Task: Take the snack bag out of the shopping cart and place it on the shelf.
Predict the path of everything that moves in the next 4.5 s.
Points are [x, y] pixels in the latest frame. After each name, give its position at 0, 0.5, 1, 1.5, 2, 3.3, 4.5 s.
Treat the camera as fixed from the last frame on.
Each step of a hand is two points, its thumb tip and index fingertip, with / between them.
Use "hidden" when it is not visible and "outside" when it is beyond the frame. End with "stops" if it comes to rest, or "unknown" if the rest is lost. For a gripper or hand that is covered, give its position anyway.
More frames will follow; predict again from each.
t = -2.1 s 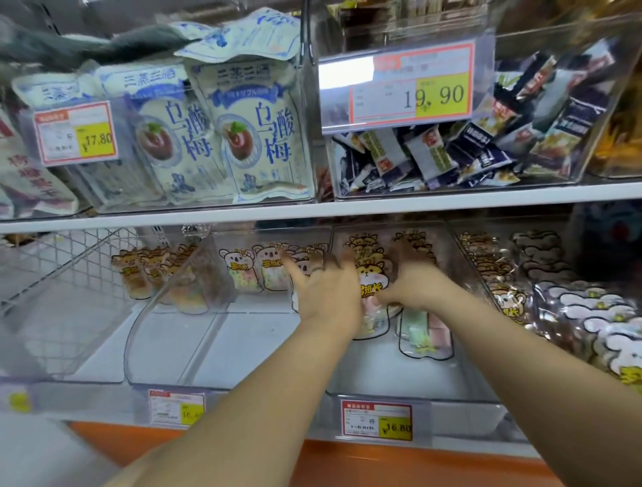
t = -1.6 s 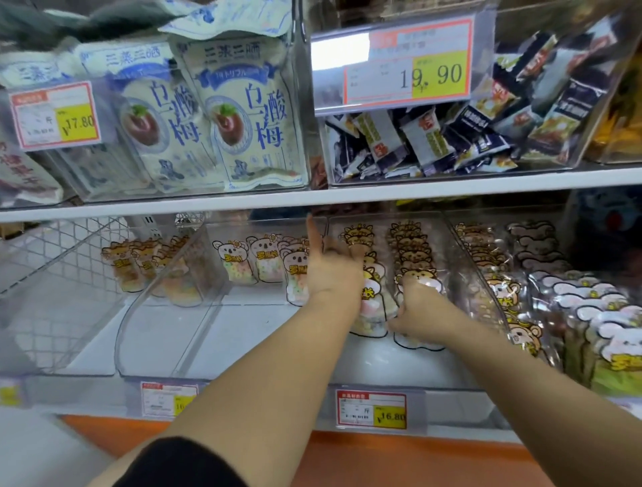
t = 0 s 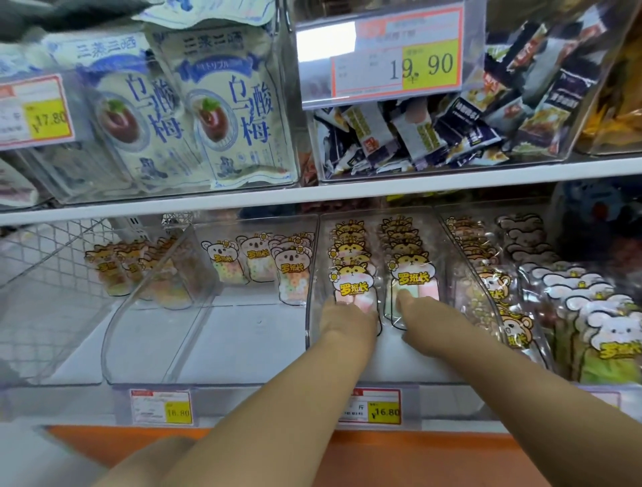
yellow-topped pink marshmallow bag: [355, 298] [357, 300] [358, 300] [358, 297] [358, 297] [348, 329] hidden
yellow-topped green and pink marshmallow bag: [413, 291] [414, 307] [414, 307] [414, 307] [412, 298] hidden hidden
left hand: [353, 334]/[369, 309] [357, 347]/[364, 315] [356, 350]/[361, 320] [363, 350]/[374, 297] [356, 349]/[371, 313] [329, 322]/[343, 288] outside
right hand: [413, 329]/[402, 310] [377, 270]/[357, 247] [357, 276]/[369, 264] [361, 263]/[344, 250] [420, 331]/[404, 301] [348, 307]/[335, 285] outside

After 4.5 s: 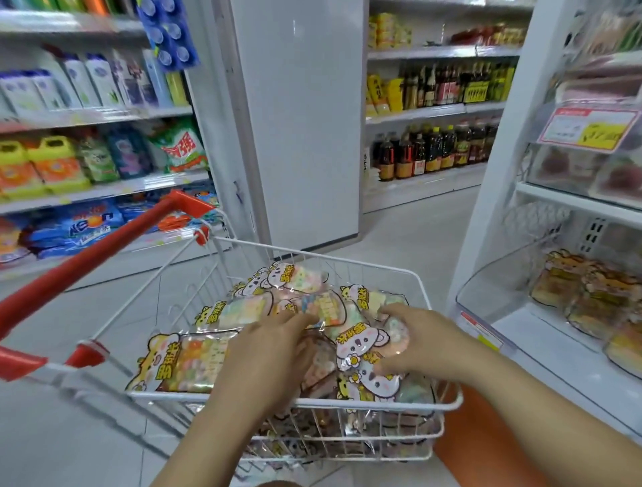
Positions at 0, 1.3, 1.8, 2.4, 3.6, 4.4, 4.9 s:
koala candy bag: hidden [306, 295] [360, 291] [297, 276] [249, 261] [360, 294] [552, 334]
koala pastel candy bag: [373, 338] [378, 339] [385, 290] [311, 285] [289, 261] [388, 282] [585, 339]
koala pink ring candy bag: hidden hidden hidden hidden [315, 366] [422, 282] outside
left hand: [314, 337]/[319, 305] [301, 281]/[293, 276] [401, 310]/[368, 254] [323, 316]/[299, 254] [290, 279]/[249, 246] [413, 309]/[366, 276] [590, 348]/[575, 303]
right hand: [371, 377]/[374, 308] [373, 342]/[350, 322] [383, 277]/[388, 276] [326, 290]/[316, 276] [320, 365]/[309, 355] [405, 304]/[409, 297] [615, 369]/outside

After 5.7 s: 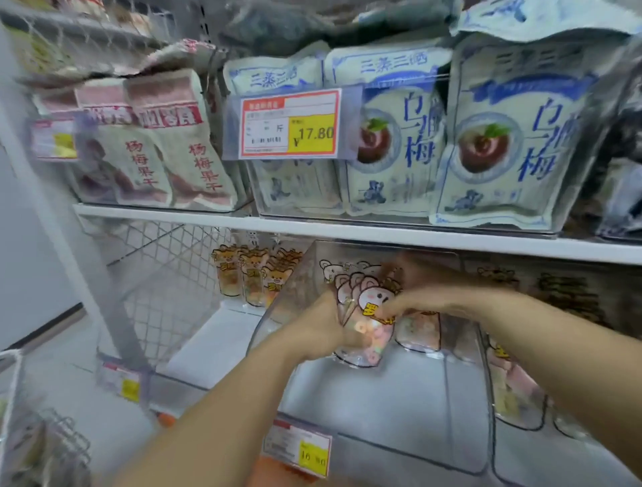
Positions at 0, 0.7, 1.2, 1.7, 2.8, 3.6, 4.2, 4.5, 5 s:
koala candy bag: [349, 313] [370, 305] [372, 305] [372, 306] hidden hidden hidden hidden hidden
koala pastel candy bag: [357, 319] [375, 310] [377, 311] [374, 313] hidden hidden hidden hidden hidden
koala pink ring candy bag: [368, 327] [383, 319] [382, 319] [376, 320] [373, 317] hidden hidden hidden hidden
left hand: [370, 343]/[345, 307] [390, 328]/[339, 294] [389, 331]/[349, 280] [391, 326]/[362, 293] [363, 323]/[345, 293] outside unknown
right hand: [369, 325]/[372, 281] [400, 316]/[398, 279] [390, 306]/[391, 260] [417, 333]/[417, 324] [368, 329]/[369, 319] outside outside outside outside

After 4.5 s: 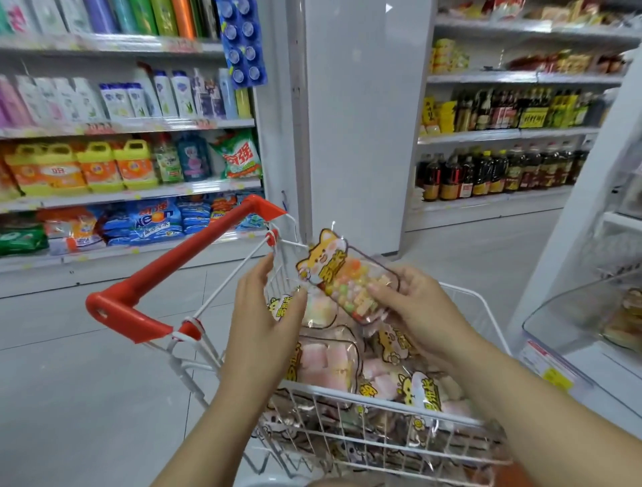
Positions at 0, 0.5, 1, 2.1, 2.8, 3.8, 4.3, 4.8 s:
orange fox bag of colorful beads: [348, 276] [311, 275] [315, 285] [330, 283] [335, 285] [455, 336] outside outside
orange fox bag of mixed candy: [396, 343] [404, 336] [415, 301] [335, 287] [339, 289] [456, 335] outside outside
orange fox bag of beads and yellow candy: [446, 363] [446, 363] [446, 363] [422, 349] [450, 378] [508, 344] outside outside
left hand: [305, 292]/[277, 250] [305, 276]/[310, 269] [305, 283]/[308, 274] [345, 288]/[322, 265] [344, 286]/[321, 266] [446, 302]/[430, 289] outside outside/[634, 341]
right hand: [367, 290]/[367, 277] [411, 364]/[402, 308] [417, 308]/[429, 300] [404, 359]/[438, 340] [409, 361]/[438, 371] [504, 303]/[513, 296] outside outside

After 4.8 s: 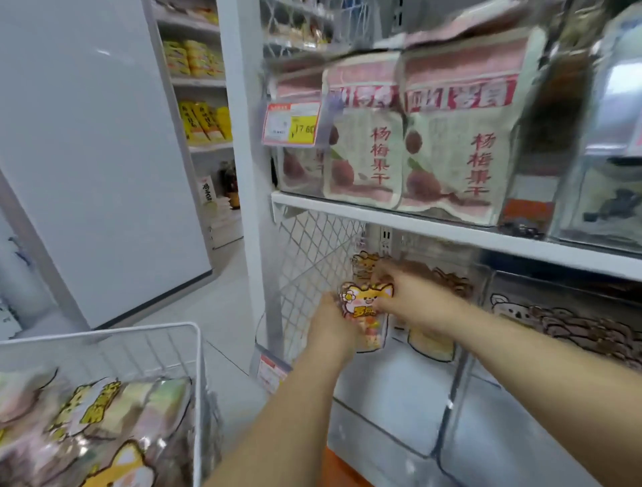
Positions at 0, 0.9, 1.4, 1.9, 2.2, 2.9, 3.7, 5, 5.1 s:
orange fox bag of colorful beads: [363, 314] [356, 296] [365, 291] [361, 289] [360, 289] hidden hidden hidden hidden
orange fox bag of mixed candy: [366, 316] [358, 298] [365, 295] [360, 293] [359, 293] hidden hidden hidden hidden
orange fox bag of beads and yellow candy: [368, 318] [358, 300] [365, 299] [359, 297] stops
orange fox bag of rainbow candy: [120, 470] hidden hidden hidden hidden hidden [86, 452] outside outside
yellow-topped multicolor marshmallow bag: [120, 410] [120, 410] [120, 410] [120, 410] [120, 410] [120, 410] [120, 410] [78, 332] [76, 337]
left hand: [370, 333]/[355, 309] [332, 309]/[326, 274] [365, 360]/[384, 329] [359, 348]/[384, 319] [360, 352]/[379, 322] [190, 413]/[206, 355] outside outside outside
right hand: [370, 306]/[369, 286] [361, 284]/[361, 277] [367, 282]/[374, 266] [395, 273]/[382, 270] [386, 275]/[377, 263] [221, 370]/[203, 365] [96, 460]/[104, 432] outside [2, 394]/outside

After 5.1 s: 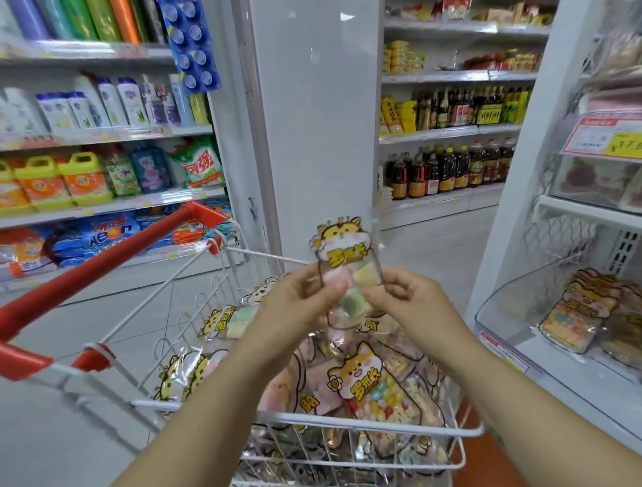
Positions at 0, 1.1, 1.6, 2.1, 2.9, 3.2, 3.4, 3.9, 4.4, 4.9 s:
yellow-topped multicolor marshmallow bag: [348, 273] [280, 275] [217, 281] [183, 271] [212, 269] [361, 292] [464, 331] outside hidden outside
yellow-topped pastel marshmallow bag: [233, 321] [292, 277] [230, 282] [202, 275] [230, 272] [381, 297] [500, 345] outside hidden hidden
yellow-topped yellow and green marshmallow bag: hidden hidden [313, 297] [327, 302] [321, 275] [438, 302] [592, 376] outside hidden hidden
left hand: [348, 285]/[342, 274] [311, 283]/[298, 271] [211, 273]/[216, 273] [182, 266]/[169, 254] [206, 268]/[202, 260] [387, 295]/[387, 301] [541, 339]/[523, 342] outside unknown
right hand: [365, 291]/[360, 281] [299, 285]/[292, 262] [326, 327]/[315, 289] [334, 312]/[331, 299] [336, 292]/[334, 285] [449, 330]/[453, 304] [603, 404]/[612, 364] unknown

